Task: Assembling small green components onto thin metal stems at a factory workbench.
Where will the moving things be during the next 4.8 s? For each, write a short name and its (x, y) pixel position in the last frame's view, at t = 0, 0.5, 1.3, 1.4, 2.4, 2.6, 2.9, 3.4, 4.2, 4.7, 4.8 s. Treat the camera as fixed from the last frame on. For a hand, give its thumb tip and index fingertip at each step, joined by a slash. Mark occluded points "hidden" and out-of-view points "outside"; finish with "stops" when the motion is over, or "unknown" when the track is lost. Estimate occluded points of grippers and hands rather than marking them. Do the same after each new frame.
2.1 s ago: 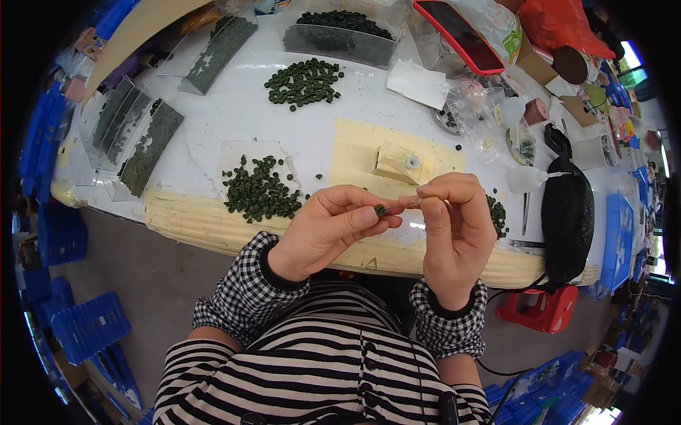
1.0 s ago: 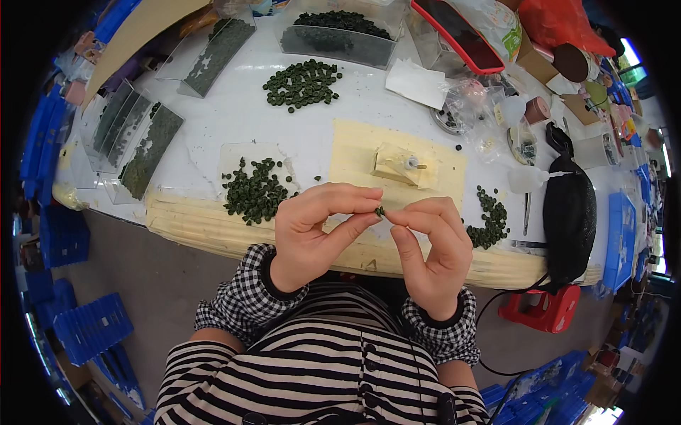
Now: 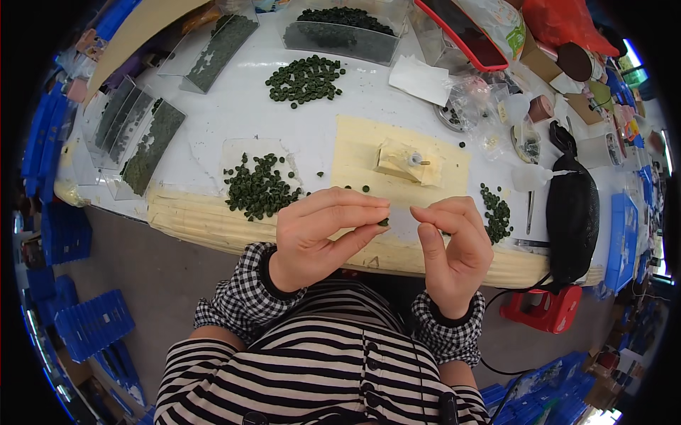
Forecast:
small green round component: (383, 222) (383, 221) (384, 230) (384, 230) (377, 205) (375, 204) (371, 201) (371, 201) hidden hidden hidden
small green cap piece: hidden hidden hidden hidden hidden hidden hidden hidden (414, 210) (397, 213) (398, 213)
left hand: (375, 227)/(383, 211) (377, 227)/(386, 206) (378, 235)/(379, 221) (378, 235)/(378, 222) (361, 219)/(371, 208) (372, 212)/(384, 202) (333, 184)/(340, 172) (330, 186)/(333, 173) (372, 209)/(392, 195) (380, 219)/(390, 203) (381, 218)/(391, 206)
right hand: (414, 224)/(415, 210) (407, 229)/(410, 211) (392, 240)/(393, 224) (392, 240)/(393, 223) (422, 221)/(430, 223) (424, 224)/(432, 225) (428, 224)/(434, 219) (417, 232)/(422, 224) (421, 213)/(412, 204) (398, 220)/(406, 212) (398, 220)/(405, 212)

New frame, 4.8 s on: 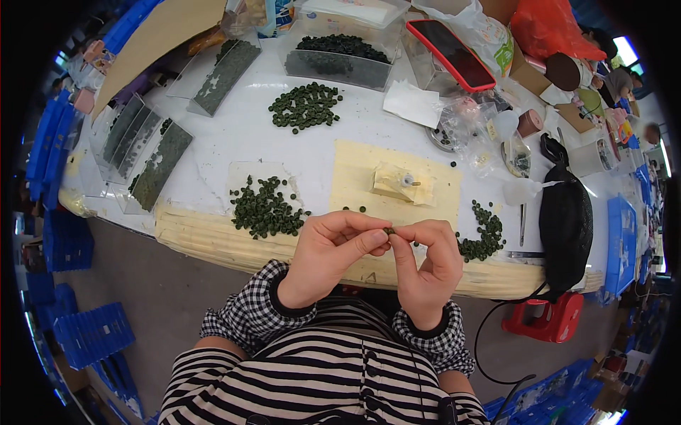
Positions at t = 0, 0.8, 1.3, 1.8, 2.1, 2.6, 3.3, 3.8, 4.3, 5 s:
small green round component: (387, 231) (400, 250) (386, 239) (379, 246) (383, 237) stops
left hand: (376, 236)/(386, 224) (385, 249)/(398, 244) (374, 241)/(387, 235) (369, 246)/(378, 239) (374, 246)/(383, 232) stops
right hand: (392, 237)/(398, 230) (397, 251)/(406, 249) (387, 254)/(391, 241) (386, 263)/(385, 246) (390, 258)/(389, 239) stops

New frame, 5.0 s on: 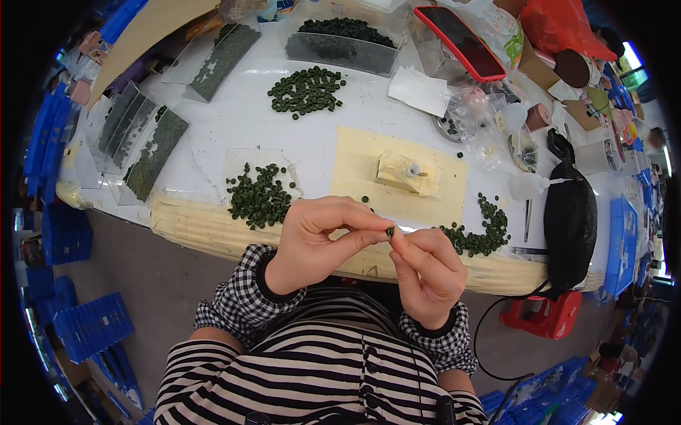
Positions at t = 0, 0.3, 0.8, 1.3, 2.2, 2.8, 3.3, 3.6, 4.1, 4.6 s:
thin metal needle applicator: (421, 173) (421, 173) (421, 173) (421, 173) (421, 173) (422, 173) (459, 197) (439, 216) (431, 214) (447, 191)
small green round component: (389, 231) (389, 218) (388, 202) (387, 203) (390, 209) (382, 192) (387, 202) (396, 212) (397, 215) (393, 210)
left hand: (378, 237)/(388, 223) (376, 225)/(385, 209) (374, 211)/(381, 198) (375, 211)/(384, 198) (379, 218)/(384, 202) (371, 199)/(377, 187) (371, 204)/(385, 197) (381, 212)/(396, 206) (381, 215)/(398, 209) (381, 214)/(392, 204)
right hand: (393, 251)/(392, 230) (404, 238)/(407, 222) (470, 58)/(489, 52) (436, 39)/(464, 25) (450, 199)/(461, 176) (426, 180)/(431, 169) (473, 198)/(477, 190) (457, 211)/(453, 201) (441, 211)/(442, 200) (455, 191)/(457, 185)

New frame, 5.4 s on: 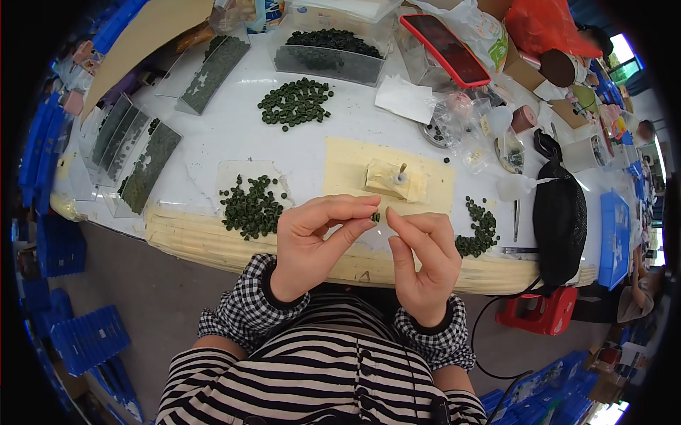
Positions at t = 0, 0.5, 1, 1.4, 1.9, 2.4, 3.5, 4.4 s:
right hand: (388, 237)/(390, 212) (382, 246)/(383, 219) (382, 249)/(383, 223) (386, 249)/(383, 226) (388, 249)/(384, 225) (386, 251)/(383, 227) (388, 252)/(384, 228) (403, 250)/(385, 228)

